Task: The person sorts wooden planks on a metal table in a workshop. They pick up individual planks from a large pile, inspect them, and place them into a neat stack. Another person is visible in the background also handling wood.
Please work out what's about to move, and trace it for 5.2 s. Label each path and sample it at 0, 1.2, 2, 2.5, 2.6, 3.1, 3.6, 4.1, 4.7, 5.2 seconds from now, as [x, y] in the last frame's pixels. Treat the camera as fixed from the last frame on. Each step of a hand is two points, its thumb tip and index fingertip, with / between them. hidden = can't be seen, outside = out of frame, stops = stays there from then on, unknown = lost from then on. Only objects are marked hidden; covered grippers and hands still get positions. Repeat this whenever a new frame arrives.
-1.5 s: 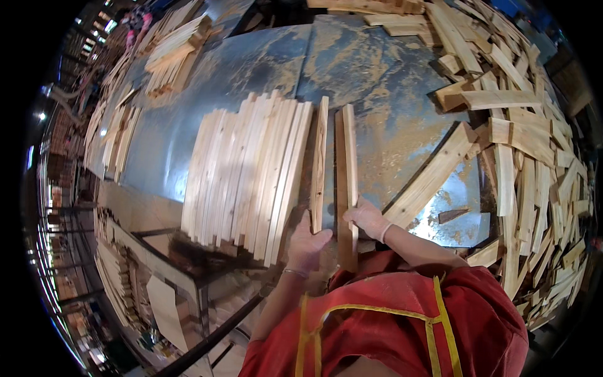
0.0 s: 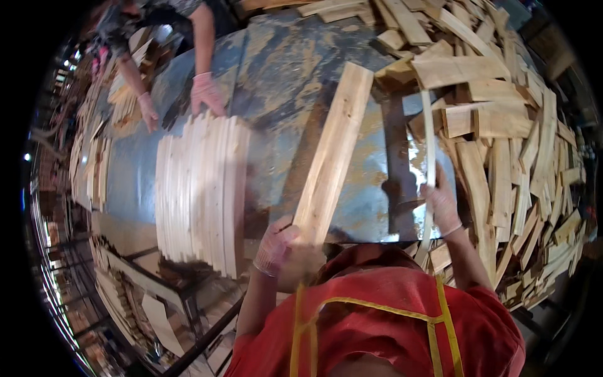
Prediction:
small bunch of wooden planks: hidden hidden [223, 188] [232, 209] [233, 209] [221, 210] [198, 188] [195, 183] [202, 194] [190, 186]
pinkish wooden plank: hidden hidden [372, 152] [357, 156] stops
left hand: [295, 231]/[305, 223] [247, 221]/[226, 205] [257, 224]/[227, 204] [248, 224]/[240, 210] [243, 227]/[230, 213] [254, 237]/[233, 219] [242, 231]/[215, 213] [201, 201]/[193, 192] [203, 202]/[211, 195] [200, 210]/[182, 191]
right hand: [421, 187]/[432, 161] [463, 68]/[469, 46] [329, 133]/[336, 98] [270, 213]/[283, 195] [273, 216]/[284, 190] [257, 223]/[270, 202] [230, 138]/[243, 125] [247, 182]/[263, 168] [217, 214]/[248, 195] [247, 195]/[252, 183]

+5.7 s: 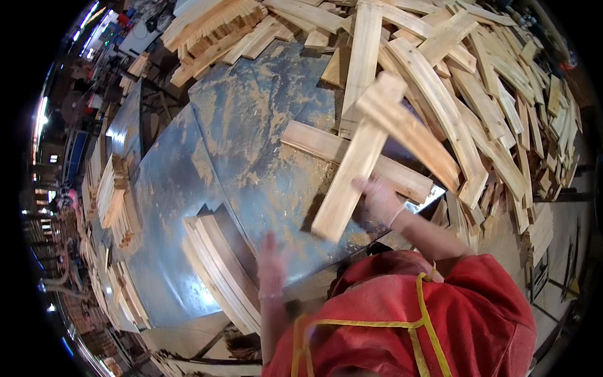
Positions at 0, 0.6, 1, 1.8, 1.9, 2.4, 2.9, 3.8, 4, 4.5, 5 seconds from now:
pinkish wooden plank: [355, 158] [357, 161] [345, 71] [320, 181] [296, 198] hidden hidden hidden hidden hidden hidden
light wooden plank: [356, 158] [237, 247] hidden hidden hidden hidden hidden hidden hidden hidden hidden
orange-grained wooden plank: [412, 132] [412, 132] [412, 132] [417, 147] [419, 154] [322, 198] [239, 249] hidden hidden hidden hidden
straight pale wooden plank: [363, 64] [363, 64] [363, 64] [363, 64] [363, 64] [363, 64] [363, 64] [315, 115] [301, 144] [239, 258] hidden
broad yellowish wooden plank: hidden hidden hidden [416, 90] [416, 90] [416, 90] [416, 90] [379, 44] outside hidden hidden
light wooden plank: hidden hidden hidden [455, 44] [455, 44] [455, 44] [455, 44] [455, 44] [455, 44] [410, 115] [273, 209]
left hand: [286, 245]/[273, 234] [261, 282]/[242, 276] [279, 267]/[258, 253] [324, 213]/[324, 202] [295, 226]/[298, 214] [258, 290]/[237, 283] [256, 279]/[235, 273] [332, 162]/[326, 156] [322, 181]/[321, 174] [278, 286]/[256, 279] [299, 245]/[284, 244]
right hand: [357, 179]/[354, 169] [377, 197]/[380, 166] [378, 121]/[392, 85] [399, 169]/[397, 132] [415, 175]/[409, 142] [317, 207]/[327, 172] [370, 137]/[377, 123] [429, 86]/[421, 82] [416, 6]/outside [409, 113]/[402, 98] [286, 213]/[289, 205]

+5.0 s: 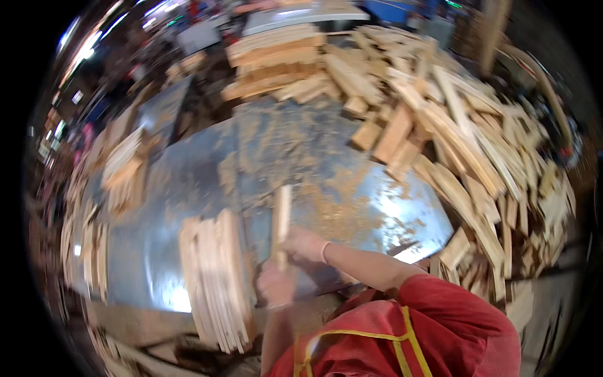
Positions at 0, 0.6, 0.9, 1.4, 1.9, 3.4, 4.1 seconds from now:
tan wooden plank: hidden [433, 121] [398, 165] [311, 228] hidden hidden hidden
curved pale wooden plank: hidden hidden [439, 117] [434, 154] [309, 239] hidden hidden
light wooden plank: hidden hidden hidden hidden [417, 165] [318, 225] hidden
yellowish wooden plank: hidden hidden hidden hidden hidden [398, 151] [403, 176]
left hand: [293, 270]/[279, 265] [315, 253]/[296, 230] [385, 211]/[382, 205] [316, 260]/[311, 252] [290, 274]/[275, 267] [321, 260]/[314, 245] [268, 288]/[242, 273]
right hand: [294, 237]/[296, 233] [456, 160]/[456, 135] [408, 151]/[403, 135] [437, 167]/[440, 156] [314, 284]/[321, 277] [410, 214]/[419, 188] [316, 268]/[312, 251]

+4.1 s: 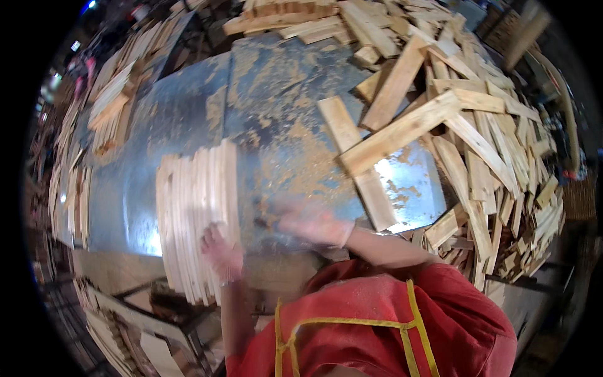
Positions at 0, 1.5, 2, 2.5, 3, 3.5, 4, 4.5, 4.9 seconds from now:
yellowish wooden plank: [400, 133] [242, 208] hidden hidden hidden hidden hidden hidden hidden
smooth wooden plank: [357, 163] [357, 163] [329, 177] [290, 181] [251, 205] hidden hidden hidden hidden
pale wooden plank: hidden [392, 89] [392, 89] [422, 101] [323, 182] hidden hidden hidden hidden
large bundle of wooden planks: hidden hidden hidden hidden hidden [226, 234] [241, 212] [227, 204] [239, 216]
rough yellow wooden plank: hidden hidden hidden hidden hidden hidden hidden [216, 220] [247, 216]
left hand: [241, 240]/[215, 222] [265, 258]/[236, 242] [294, 243]/[267, 218] [290, 237]/[273, 221] [266, 250]/[256, 242] [204, 293]/[215, 284] [256, 266]/[253, 257] [227, 272]/[229, 258] [271, 263]/[254, 248]
right hand: [291, 223]/[289, 202] [258, 235]/[257, 230] [335, 202]/[352, 174] [441, 127]/[440, 96] [338, 170]/[327, 165] [253, 220]/[258, 214] [278, 193]/[280, 180] [219, 258]/[234, 243] [280, 244]/[255, 247]

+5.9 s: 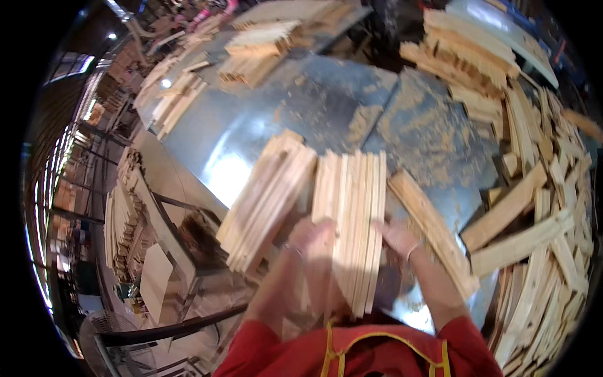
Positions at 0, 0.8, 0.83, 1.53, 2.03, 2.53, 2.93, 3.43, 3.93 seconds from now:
large bundle of wooden planks: [347, 226] [340, 211] [335, 211] [312, 209] [296, 210] stops
curved knotted wooden plank: [435, 231] [435, 231] [435, 231] [435, 231] [424, 233] [326, 214] [326, 216] hidden hidden
smooth wooden plank: hidden hidden hidden hidden hidden [273, 207] [267, 191] [260, 190] hidden
left hand: [329, 224]/[330, 225] [294, 218]/[296, 197] [288, 226]/[290, 207] [303, 261]/[302, 242] [256, 273]/[257, 277] [224, 255]/[243, 260] [244, 234]/[255, 212] [254, 238]/[252, 222] [274, 199]/[265, 188]
right hand: [374, 224]/[382, 217] [362, 244]/[378, 218] [353, 250]/[368, 225] [304, 230]/[319, 219] [417, 232]/[433, 208] [304, 223]/[332, 216] [312, 224]/[336, 213] [329, 143]/[334, 140] [322, 138]/[326, 127]

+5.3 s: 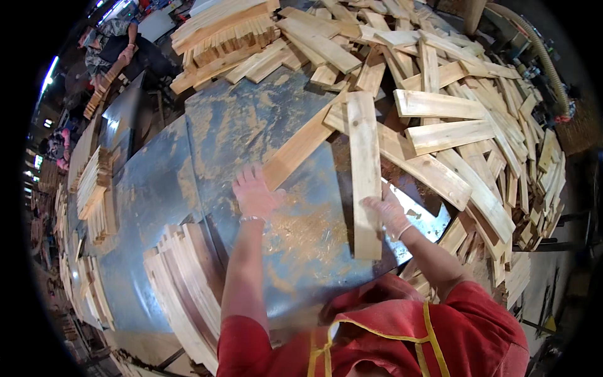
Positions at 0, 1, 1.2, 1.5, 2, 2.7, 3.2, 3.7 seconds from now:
dark-streaked wooden plank: [400, 154] [400, 154] [373, 165] [337, 225] [350, 223] [338, 230] [272, 260] [214, 300]
curved pale wooden plank: [450, 135] [450, 135] [450, 135] [450, 135] [450, 135] [450, 135] [432, 147] [304, 255]
left hand: [278, 195]/[256, 165] [247, 331]/[226, 317] [252, 315]/[227, 300] [325, 265]/[331, 256] [333, 273]/[323, 263] [257, 309]/[230, 300] [290, 293]/[258, 279] [231, 316]/[212, 308]
right hand: [365, 200]/[371, 181] [284, 253]/[280, 233] [395, 187]/[399, 165] [397, 188]/[376, 188] [398, 213]/[389, 209] [335, 263]/[350, 231] [417, 143]/[411, 139] [323, 257]/[323, 244]

